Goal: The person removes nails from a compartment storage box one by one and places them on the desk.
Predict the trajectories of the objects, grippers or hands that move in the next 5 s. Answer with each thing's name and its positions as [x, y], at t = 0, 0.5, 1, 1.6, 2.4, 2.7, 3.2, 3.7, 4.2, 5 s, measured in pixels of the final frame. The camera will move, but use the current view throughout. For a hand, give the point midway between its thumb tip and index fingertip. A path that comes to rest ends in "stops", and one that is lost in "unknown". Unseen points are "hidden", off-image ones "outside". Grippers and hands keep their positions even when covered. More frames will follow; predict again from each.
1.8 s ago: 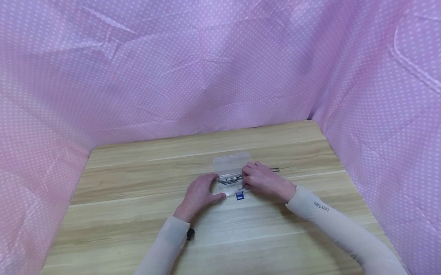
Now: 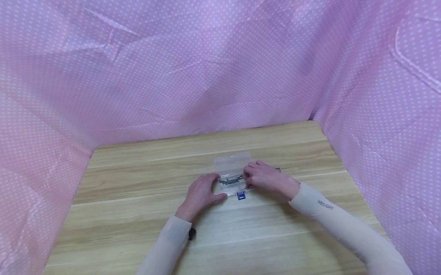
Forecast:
left hand: [221, 188] [221, 188] [220, 188] [212, 190] [227, 189] [237, 190] stops

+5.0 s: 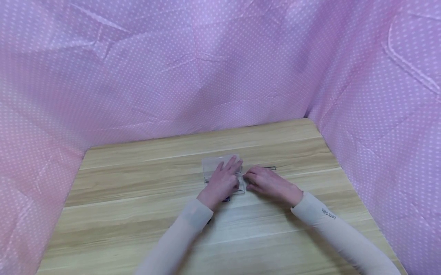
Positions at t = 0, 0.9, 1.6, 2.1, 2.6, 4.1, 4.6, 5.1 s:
dark metal nail: [237, 190] hidden [234, 193] [234, 192] [234, 191] [228, 192] stops
left hand: [235, 190] [235, 191] [231, 191] [224, 192] [226, 188] [204, 194] [206, 191] [206, 191]
right hand: [245, 184] [241, 180] [243, 183] [244, 183] [244, 183] [228, 193] stops

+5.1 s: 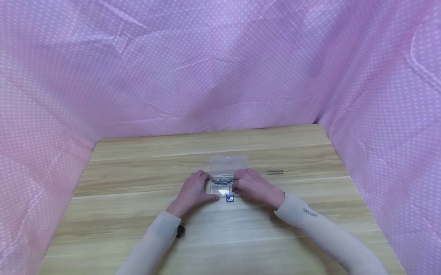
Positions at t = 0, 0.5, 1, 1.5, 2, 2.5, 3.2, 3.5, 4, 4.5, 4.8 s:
right hand: [232, 193] [234, 190] [234, 191] [235, 191] [235, 192] [236, 190] [240, 196] [241, 195] [242, 196] [237, 196] [236, 196]

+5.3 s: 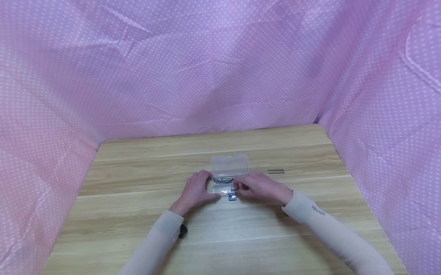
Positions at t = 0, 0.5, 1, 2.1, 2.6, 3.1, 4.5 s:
dark metal nail: [237, 189] [244, 181] [252, 176] [276, 172] [277, 173] [276, 176] hidden
right hand: [237, 194] [242, 185] [251, 180] [277, 175] [279, 175] [276, 177] [262, 175]

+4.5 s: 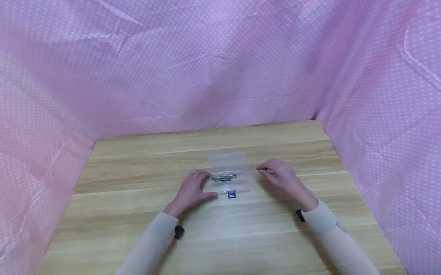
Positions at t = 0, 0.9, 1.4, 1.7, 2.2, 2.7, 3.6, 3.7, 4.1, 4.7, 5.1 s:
dark metal nail: hidden hidden hidden hidden [222, 179] [223, 179] [227, 176] [228, 176] [233, 175] [245, 171] [256, 168]
right hand: [258, 172] [228, 179] [222, 181] [221, 182] [221, 182] [222, 181] [227, 179] [228, 179] [236, 178] [250, 172] [260, 170]

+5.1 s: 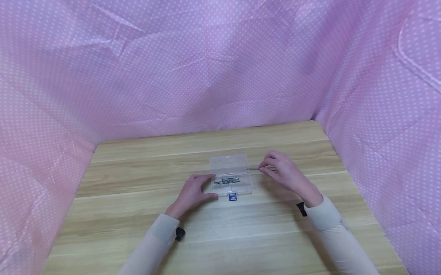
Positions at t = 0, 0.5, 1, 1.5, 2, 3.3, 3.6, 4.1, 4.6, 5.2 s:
dark metal nail: [256, 169] [265, 171] [273, 173] stops
right hand: [259, 171] [269, 173] [278, 175] [280, 176] [279, 176] [279, 174] [280, 169] [271, 165] [254, 169] [235, 176]

